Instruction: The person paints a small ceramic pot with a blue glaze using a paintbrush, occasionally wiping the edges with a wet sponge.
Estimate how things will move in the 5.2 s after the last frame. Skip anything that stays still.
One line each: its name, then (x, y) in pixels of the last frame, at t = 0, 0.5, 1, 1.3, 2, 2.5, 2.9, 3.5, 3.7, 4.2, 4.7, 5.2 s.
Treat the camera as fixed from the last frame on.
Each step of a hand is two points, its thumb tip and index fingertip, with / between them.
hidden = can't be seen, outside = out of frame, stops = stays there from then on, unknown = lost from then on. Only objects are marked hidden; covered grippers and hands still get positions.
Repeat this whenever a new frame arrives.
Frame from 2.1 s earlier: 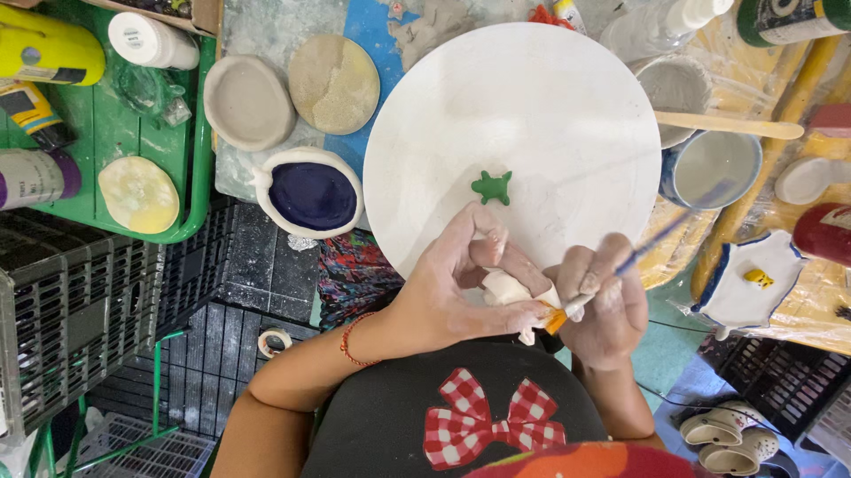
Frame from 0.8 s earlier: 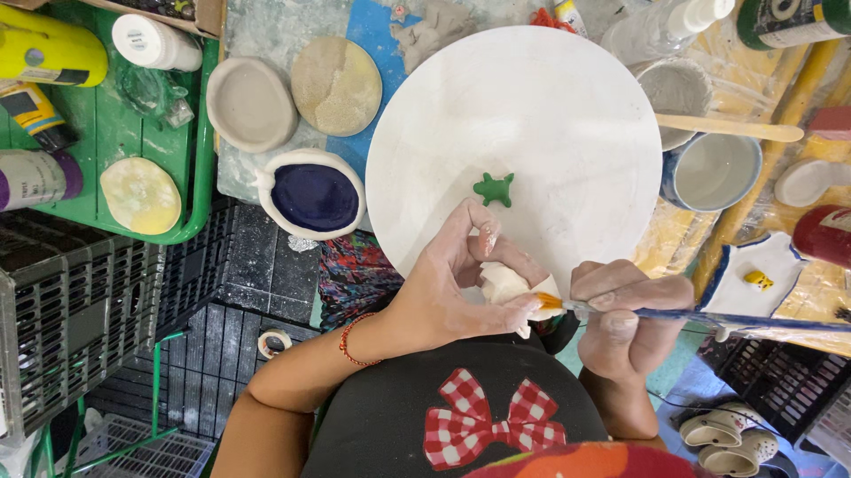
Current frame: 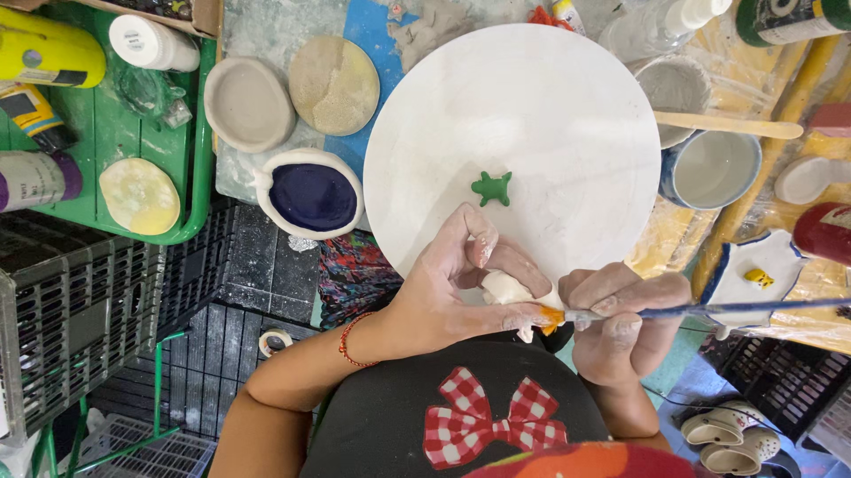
blue-handled paintbrush: (678, 311) (672, 347) (669, 340) (675, 325) (669, 340) (669, 339) (666, 338) (671, 332) (666, 339) (678, 322) (713, 318) (686, 329)
left hand: (527, 314)/(479, 257) (530, 316)/(482, 261) (534, 326)/(478, 266) (524, 317)/(474, 266) (527, 316)/(473, 264) (523, 305)/(474, 259) (518, 299)/(475, 259) (518, 302)/(474, 261) (527, 312)/(475, 263) (522, 317)/(470, 263) (510, 307)/(468, 261) (522, 304)/(485, 256)
right hand: (623, 319)/(623, 298) (614, 334)/(627, 307) (601, 330)/(612, 304) (605, 325)/(621, 302) (596, 327)/(602, 301) (598, 323)/(611, 301) (590, 324)/(602, 300) (598, 322)/(615, 298) (594, 323)/(611, 297) (609, 319)/(620, 295) (655, 312)/(661, 296) (629, 323)/(648, 302)

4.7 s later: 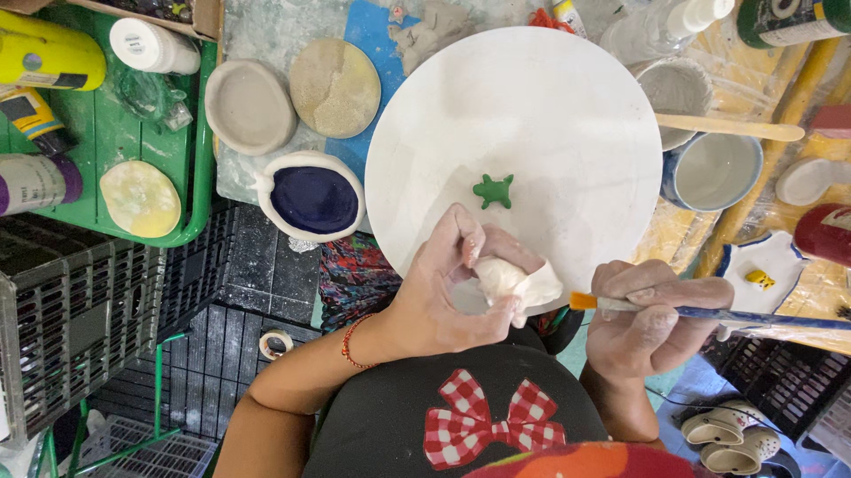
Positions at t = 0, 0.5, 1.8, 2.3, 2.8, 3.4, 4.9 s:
blue-handled paintbrush: (711, 315) (685, 326) (684, 297) (682, 310) (645, 256) (650, 265) (662, 314)
left hand: (513, 306)/(471, 261) (524, 303)/(488, 255) (532, 298)/(488, 255) (533, 302)/(484, 253) (528, 296)/(482, 254) (529, 303)/(482, 259) (528, 297)/(474, 258)
right hand: (655, 310)/(660, 294) (629, 321)/(648, 300) (624, 298)/(622, 285) (616, 308)/(619, 289) (629, 270)/(606, 283) (624, 283)/(597, 287) (602, 311)/(607, 282)

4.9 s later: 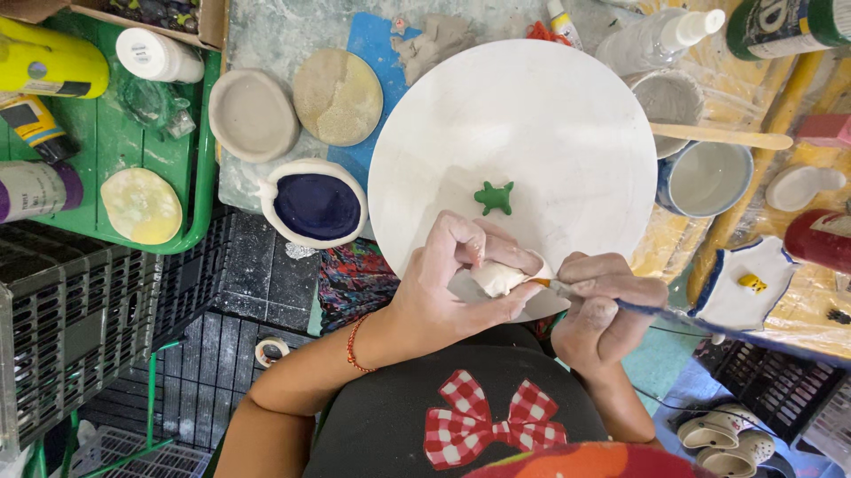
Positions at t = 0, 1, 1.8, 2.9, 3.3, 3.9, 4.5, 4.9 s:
blue-handled paintbrush: (658, 312) (694, 274) (578, 168) outside outside (663, 263) (597, 332) (598, 354)
crumpled white tissue: (507, 278) (270, 102) outside outside outside outside hidden hidden
small white ceramic pot with blue interior: (315, 204) (315, 204) (315, 204) (325, 207) (322, 189) (473, 257) (518, 256) (520, 259)
left hand: (528, 296)/(477, 257) (308, 117)/(256, 66) outside (293, 194)/(299, 165) (279, 187)/(283, 157) (434, 257)/(432, 215) (483, 261)/(491, 224) (483, 263)/(493, 221)
right hand: (601, 309)/(605, 282) (609, 255)/(623, 241) (524, 154)/(545, 141) outside outside (669, 255)/(655, 260) (571, 307)/(577, 316) (579, 339)/(589, 343)

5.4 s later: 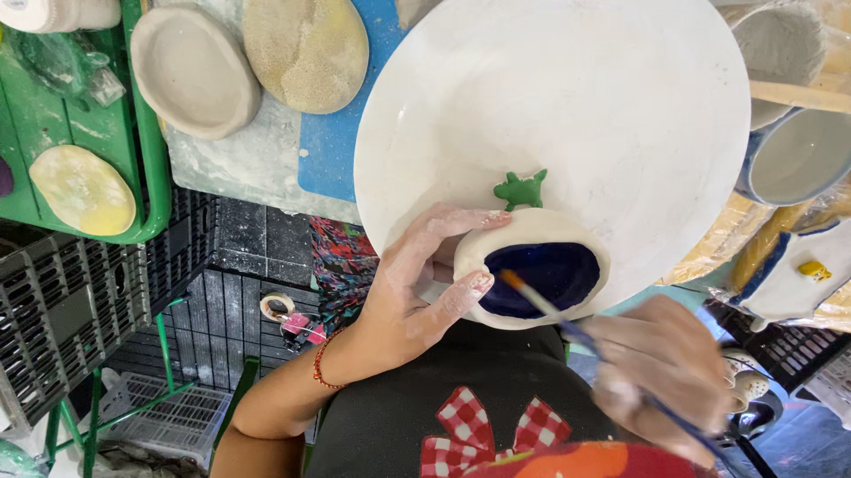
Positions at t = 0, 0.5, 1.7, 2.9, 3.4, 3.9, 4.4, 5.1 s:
blue-handled paintbrush: (618, 365) (627, 366) (687, 357) (635, 373) (629, 367) (692, 370) (658, 391) (625, 387)
right hand: (609, 357)/(599, 343) (601, 355)/(603, 369) (626, 328)/(639, 324) (603, 347)/(617, 359) (584, 361)/(618, 342) (635, 341)/(652, 340) (616, 381)/(638, 381) (598, 373)/(616, 379)

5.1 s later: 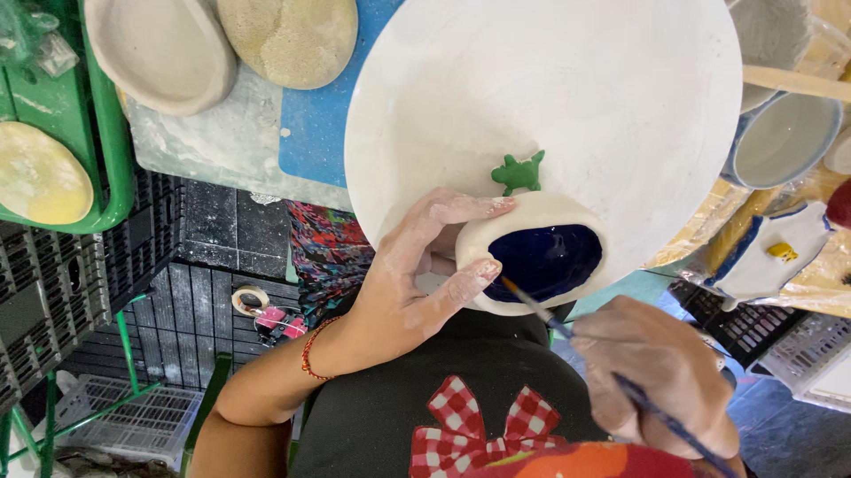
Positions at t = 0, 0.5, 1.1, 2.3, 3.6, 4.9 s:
blue-handled paintbrush: (616, 377) (646, 349) (637, 353) (638, 386) (631, 346) (710, 392)
left hand: (493, 268)/(499, 211) (494, 269)/(507, 209) (492, 268)/(504, 207) (488, 265)/(492, 206) (484, 254)/(506, 201) (501, 276)/(512, 209)
right hand: (590, 364)/(607, 369) (625, 347)/(629, 367) (618, 346)/(637, 337) (589, 364)/(607, 319) (574, 315)/(567, 307) (623, 314)/(631, 316)

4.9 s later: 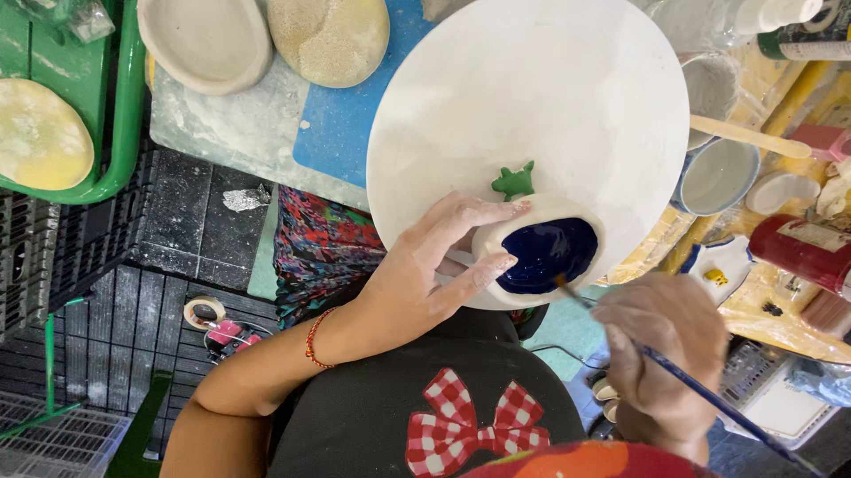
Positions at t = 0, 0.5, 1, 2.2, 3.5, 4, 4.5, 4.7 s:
blue-handled paintbrush: (674, 372) (658, 334) (675, 333) (646, 330) (717, 314) (757, 309) (696, 389) (673, 393)
crumpled white tissue: hidden hidden hidden hidden outside (319, 14) (525, 284) (523, 286)
small white ceramic pot with blue interior: (541, 251) (543, 250) (550, 249) (554, 250) (573, 335) stops
left hand: (504, 265)/(517, 206) (503, 281)/(518, 206) (504, 288)/(518, 209) (507, 294)/(515, 215) outside (280, 56)/outside (484, 307)/(527, 224) (488, 293)/(519, 233)
right hand: (603, 306)/(609, 309) (622, 294)/(608, 276) (638, 309)/(616, 305) (614, 314)/(598, 293) (708, 321)/(683, 293) (764, 317)/(734, 288) (683, 384)/(693, 347) (685, 403)/(729, 376)

